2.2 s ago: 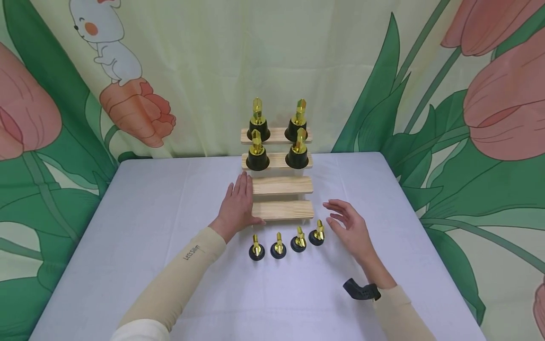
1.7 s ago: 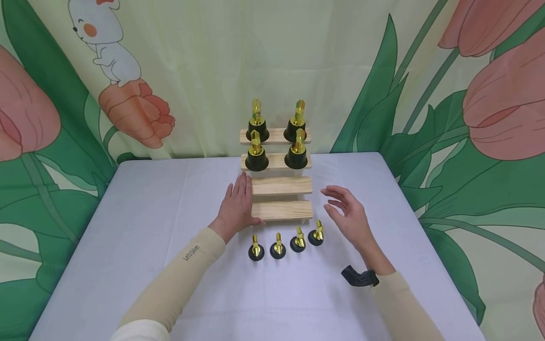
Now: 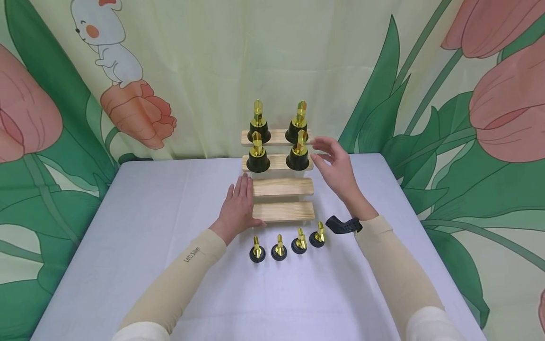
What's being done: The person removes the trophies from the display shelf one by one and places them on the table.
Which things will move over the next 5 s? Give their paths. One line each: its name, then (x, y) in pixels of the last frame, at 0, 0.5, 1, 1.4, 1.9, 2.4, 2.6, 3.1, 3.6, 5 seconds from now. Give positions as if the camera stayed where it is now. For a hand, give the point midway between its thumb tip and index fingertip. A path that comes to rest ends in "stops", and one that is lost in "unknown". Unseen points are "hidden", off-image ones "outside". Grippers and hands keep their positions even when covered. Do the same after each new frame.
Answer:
large gold trophy with black base: (298, 155) (298, 155) (298, 155) (297, 156) (297, 157) (302, 158) (306, 161) (314, 167) (320, 175) (331, 195)
right hand: (316, 147) (312, 137) (306, 134) (305, 135) (305, 136) (311, 138) (315, 140) (325, 146) (333, 155) (344, 178)

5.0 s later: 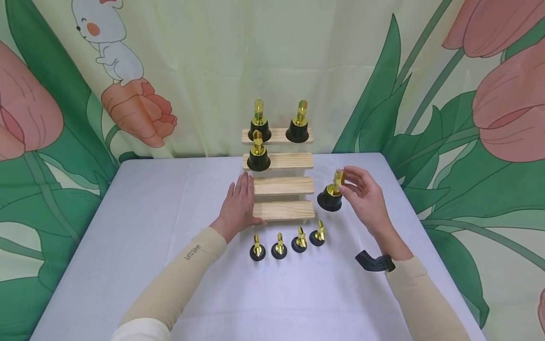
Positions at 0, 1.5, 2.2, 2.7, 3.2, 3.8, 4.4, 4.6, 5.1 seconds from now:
large gold trophy with black base: (331, 194) (340, 219) (339, 224) stops
right hand: (345, 177) (350, 205) (350, 211) (352, 206) (348, 194) (334, 183) (321, 175) (317, 172) (305, 165)

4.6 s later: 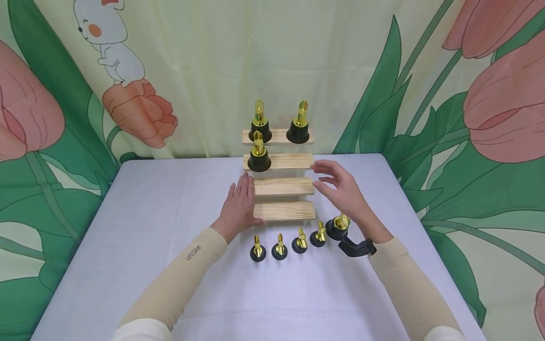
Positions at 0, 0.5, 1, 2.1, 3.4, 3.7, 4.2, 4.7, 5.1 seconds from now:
large gold trophy with black base: (259, 156) (259, 156) (259, 156) (259, 156) (259, 157) (262, 158) (268, 159) (277, 162) (286, 165)
right hand: (317, 172) (305, 165) (291, 157) (269, 136) (261, 137) (262, 137) (270, 137) (282, 139) (292, 143)

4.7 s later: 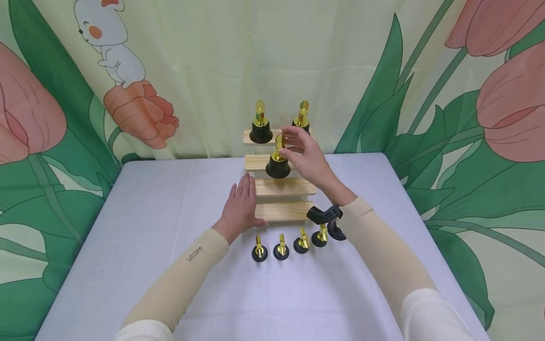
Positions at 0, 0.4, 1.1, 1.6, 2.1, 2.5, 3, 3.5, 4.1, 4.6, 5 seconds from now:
large gold trophy with black base: (278, 162) (287, 165) (301, 171) (312, 175) (323, 177) (332, 179) (344, 182) (355, 187) (370, 194) (373, 205) (374, 213)
right hand: (283, 140) (293, 144) (311, 150) (324, 153) (337, 157) (347, 159) (360, 163) (372, 167) (388, 176) (389, 186) (388, 194)

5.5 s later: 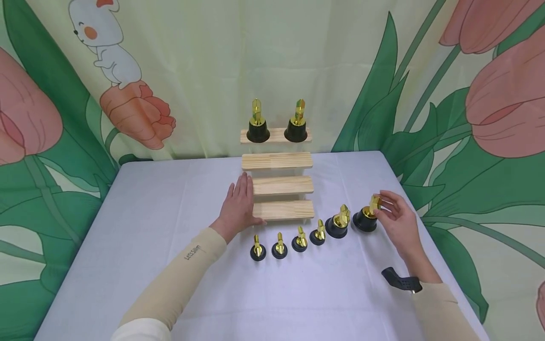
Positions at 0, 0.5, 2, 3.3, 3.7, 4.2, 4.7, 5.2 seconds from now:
right hand: (380, 199) (378, 204) (381, 198) (352, 158) (341, 147) (332, 132) (322, 121) (313, 108)

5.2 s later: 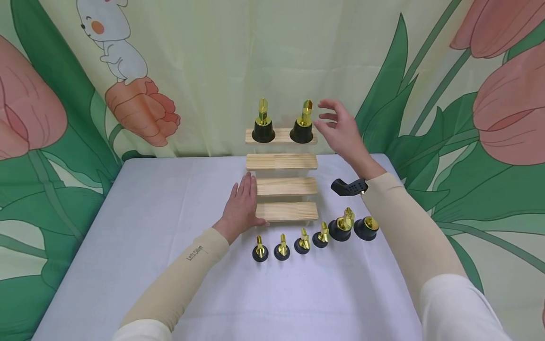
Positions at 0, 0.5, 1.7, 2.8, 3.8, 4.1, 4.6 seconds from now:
large gold trophy with black base: (302, 126) (302, 126) (303, 127) (314, 131) (332, 139) (336, 144) (343, 156)
right hand: (320, 110) (312, 100) (308, 103) (319, 105) (340, 113) (346, 118) (351, 132)

